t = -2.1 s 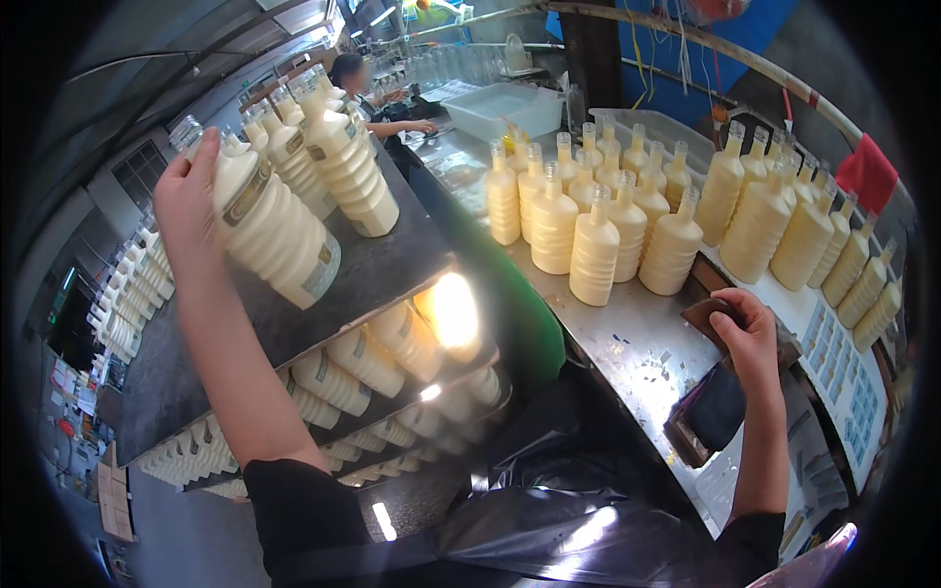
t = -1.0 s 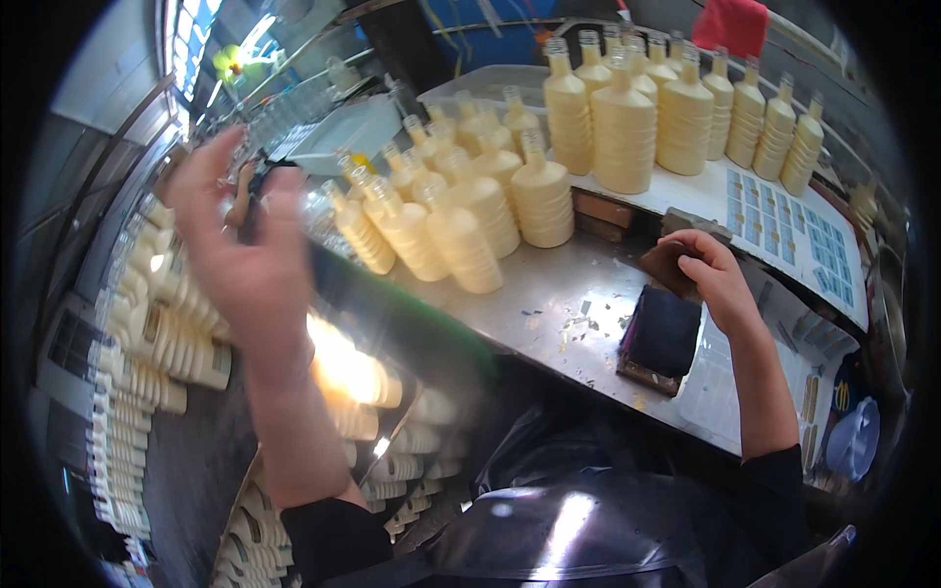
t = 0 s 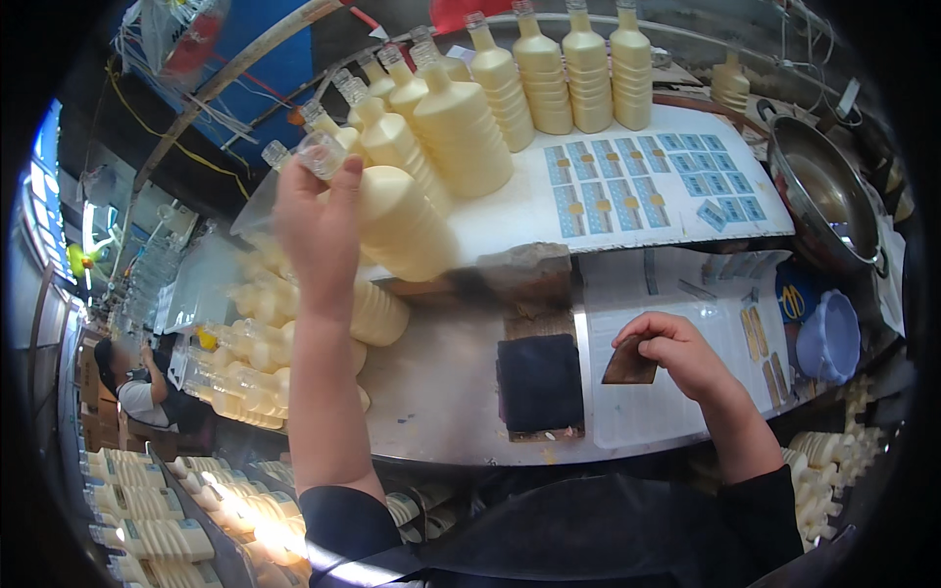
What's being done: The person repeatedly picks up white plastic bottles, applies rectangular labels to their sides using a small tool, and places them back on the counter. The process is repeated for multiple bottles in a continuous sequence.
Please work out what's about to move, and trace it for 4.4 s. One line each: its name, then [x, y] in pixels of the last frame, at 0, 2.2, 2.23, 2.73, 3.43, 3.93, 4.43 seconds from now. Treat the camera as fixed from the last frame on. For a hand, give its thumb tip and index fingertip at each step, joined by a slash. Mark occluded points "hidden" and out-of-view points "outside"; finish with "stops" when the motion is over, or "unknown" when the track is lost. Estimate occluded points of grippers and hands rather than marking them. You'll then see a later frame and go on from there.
cream ribbed bottle: [391, 218] [532, 326] [534, 327] [533, 327] [542, 334] [548, 342] [542, 344]
flat brown scraper: [631, 363] [689, 441] [687, 448] [682, 427] [670, 387] hidden hidden
narrow blue label strip: hidden [682, 354] [681, 360] [670, 399] [634, 325] [532, 294] [534, 296]
left hand: [351, 156]/[336, 154] [529, 389]/[490, 334] [529, 388]/[489, 333] [531, 381]/[486, 329] [534, 362]/[490, 313] [502, 287]/[508, 278] [507, 295]/[501, 279]
right hand: [641, 349]/[620, 343] [699, 404]/[703, 374] [697, 414]/[701, 383] [671, 453]/[678, 423] [644, 339]/[634, 337] [591, 295]/[558, 292] [597, 288]/[571, 288]

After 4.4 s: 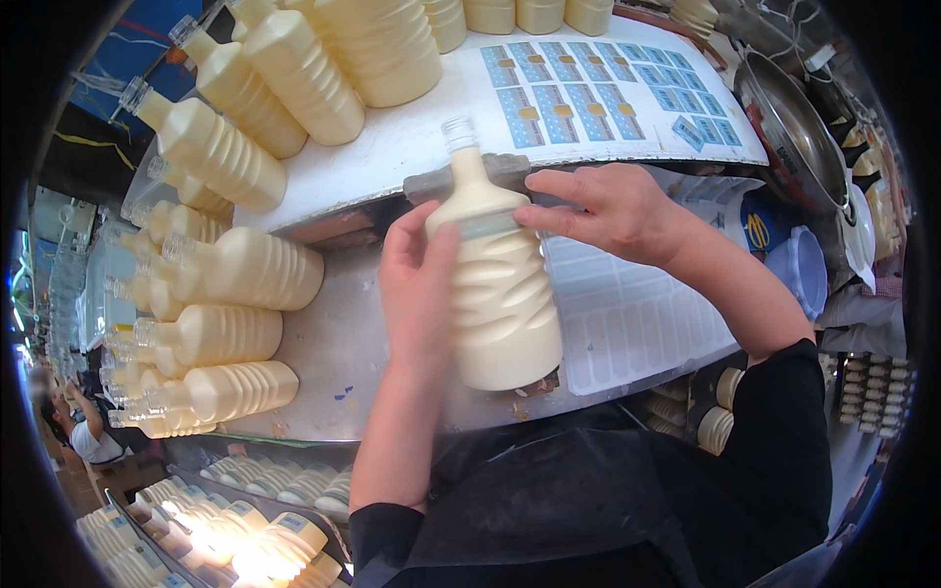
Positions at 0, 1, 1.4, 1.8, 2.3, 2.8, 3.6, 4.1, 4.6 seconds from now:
flat brown scraper: hidden [571, 275] [571, 284] [568, 282] [575, 284] [572, 283] [584, 293] [567, 293] [567, 293]
left hand: [449, 227]/[437, 207] [430, 216]/[445, 203] [443, 218]/[446, 205] [447, 220]/[444, 205] [447, 223]/[445, 205] [449, 221]/[446, 204] [497, 284]/[450, 224] [431, 229]/[437, 213] [432, 228]/[436, 215]
right hand: [567, 212]/[535, 212] [516, 205]/[509, 195] [514, 213]/[511, 197] [513, 213]/[511, 197] [516, 213]/[515, 198] [513, 216]/[519, 199] [540, 218]/[523, 202] [515, 207]/[513, 198] [513, 210]/[513, 199]

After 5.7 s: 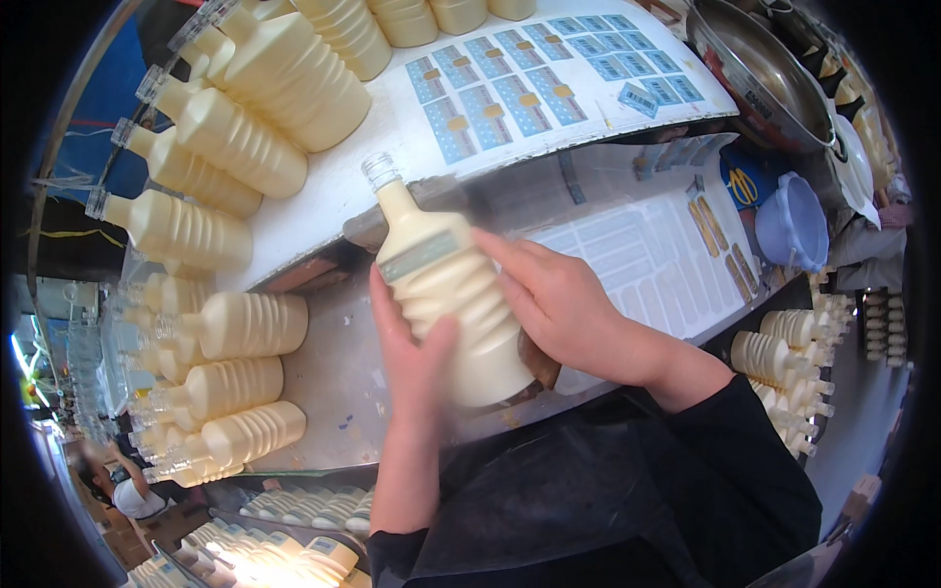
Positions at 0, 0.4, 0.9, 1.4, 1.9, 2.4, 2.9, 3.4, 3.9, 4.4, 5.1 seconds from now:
flat brown scraper: [540, 360] [545, 354] [550, 343] [557, 329] [537, 286] [527, 290] [534, 291] [535, 286] [536, 291] [535, 294] [522, 293]
narrow blue label strip: [419, 256] [421, 255] [420, 256] [444, 242] [437, 244] [435, 246] [436, 245] [438, 243] [433, 247] stops
left hand: [450, 318]/[383, 261] [452, 318]/[394, 256] [455, 324]/[396, 258] [474, 311]/[395, 257] [382, 259]/[390, 241] [381, 259]/[385, 243] [380, 260]/[391, 238] [387, 259]/[393, 239] [381, 264]/[388, 241] [368, 270]/[381, 244] [393, 266]/[378, 244]
right hand: [507, 280]/[480, 233] [511, 274]/[479, 237] [514, 263]/[483, 232] [519, 255]/[492, 226] [471, 209]/[456, 211] [463, 214]/[453, 214] [468, 220]/[454, 219] [472, 217]/[457, 216] [472, 221]/[451, 214] [474, 224]/[454, 220] [458, 224]/[450, 220]

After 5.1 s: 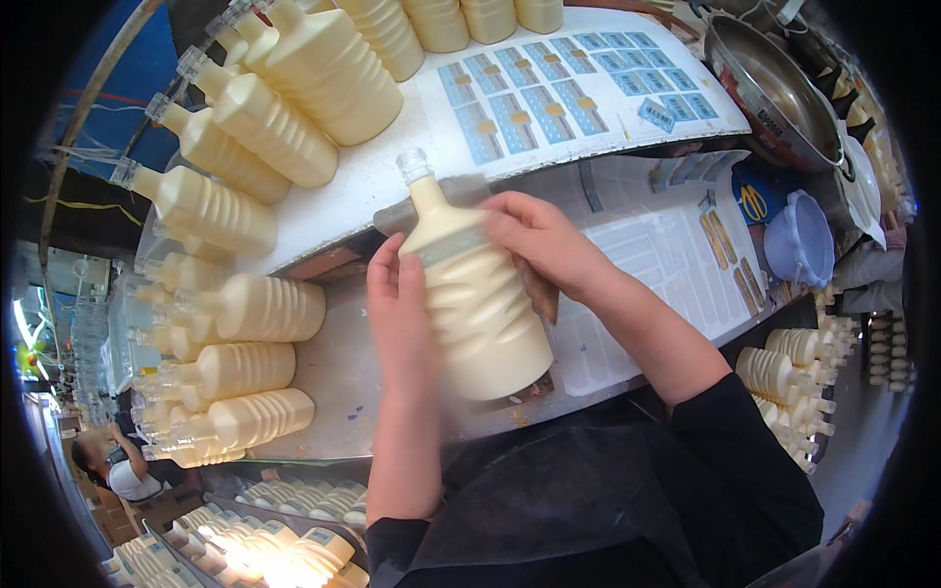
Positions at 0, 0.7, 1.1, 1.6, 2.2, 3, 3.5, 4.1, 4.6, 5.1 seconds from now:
flat brown scraper: [540, 293] [534, 297] [540, 289] [538, 294] [541, 297] [555, 309] [556, 343] [558, 353] [568, 335] [539, 209]
left hand: [417, 259]/[402, 238] [435, 250]/[412, 230] [438, 246]/[414, 230] [438, 246]/[414, 230] [430, 244]/[416, 230] [475, 283]/[393, 238] [469, 295]/[400, 239] [467, 298]/[407, 243] [494, 293]/[432, 253] [412, 255]/[407, 236]
right hand: [482, 223]/[474, 219] [473, 232]/[483, 220] [477, 218]/[482, 214] [477, 220]/[483, 218] [479, 232]/[482, 225] [506, 239]/[485, 237] [517, 263]/[496, 233] [527, 273]/[506, 236] [534, 268]/[513, 230] [536, 185]/[523, 168]

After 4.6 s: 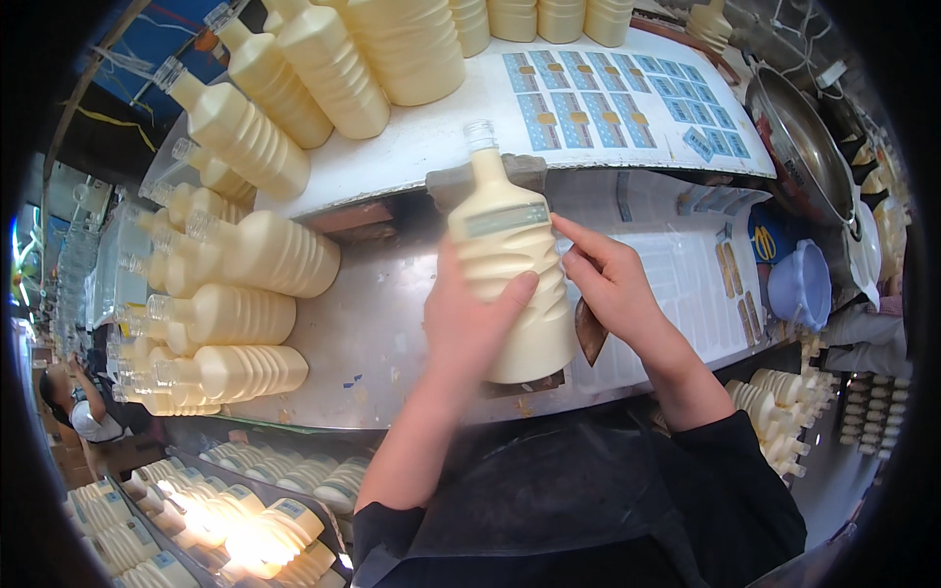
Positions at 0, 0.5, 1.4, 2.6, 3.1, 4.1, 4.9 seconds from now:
flat brown scraper: [590, 329] [588, 202] [558, 156] [523, 171] [545, 164] [454, 159] [531, 163]
left hand: [531, 275]/[470, 226] [457, 222]/[448, 205] [449, 223]/[452, 208] [459, 215]/[467, 206] [443, 230]/[453, 213] [557, 292]/[488, 230] [527, 303]/[462, 214]
right hand: [568, 259]/[552, 220] [592, 178]/[577, 161] [565, 159]/[573, 124] [539, 166]/[539, 125] [553, 171]/[559, 132] [478, 187]/[457, 142] [544, 172]/[548, 133]

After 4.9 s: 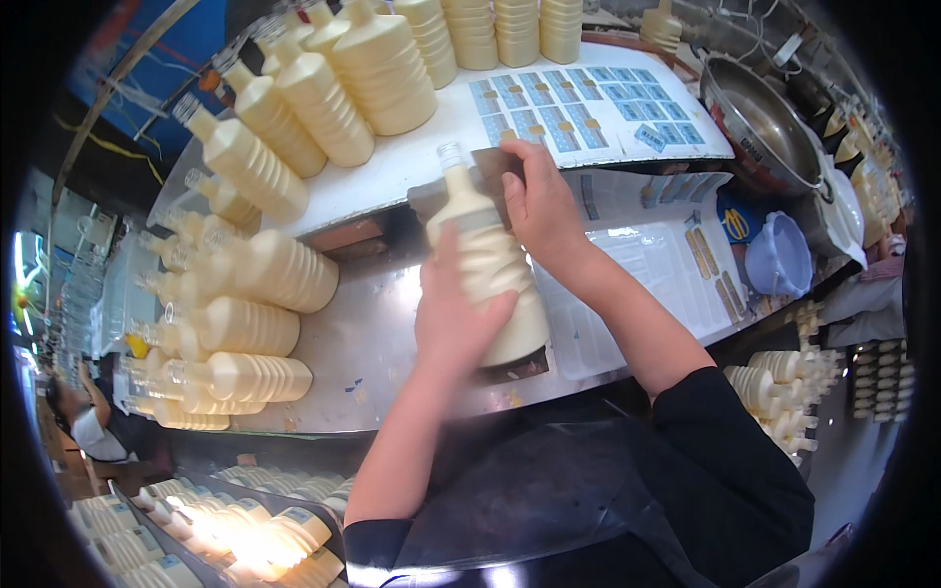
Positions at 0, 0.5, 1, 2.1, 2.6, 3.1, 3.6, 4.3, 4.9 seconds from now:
cream ribbed bottle: [487, 275] [479, 276] [481, 264] [484, 280] [485, 270] [484, 275] [483, 251] [488, 272] [488, 274]
flat brown scraper: [496, 173] [499, 169] hidden [534, 227] [536, 218] [537, 211] [545, 218] [555, 228] [572, 280]
left hand: [505, 297]/[441, 224] [495, 301]/[414, 237] [499, 285]/[439, 243] [425, 234]/[450, 230] [432, 258]/[432, 237] [499, 295]/[430, 233] [491, 293]/[440, 249] [507, 329]/[442, 269] [500, 329]/[432, 276]
right hand: [508, 180]/[507, 146] [512, 181]/[514, 150] [461, 278]/[452, 255] [518, 230]/[523, 209] [450, 269]/[433, 251] [543, 218]/[547, 200] [428, 291]/[423, 278] [561, 220]/[564, 196] [557, 234]/[544, 231]

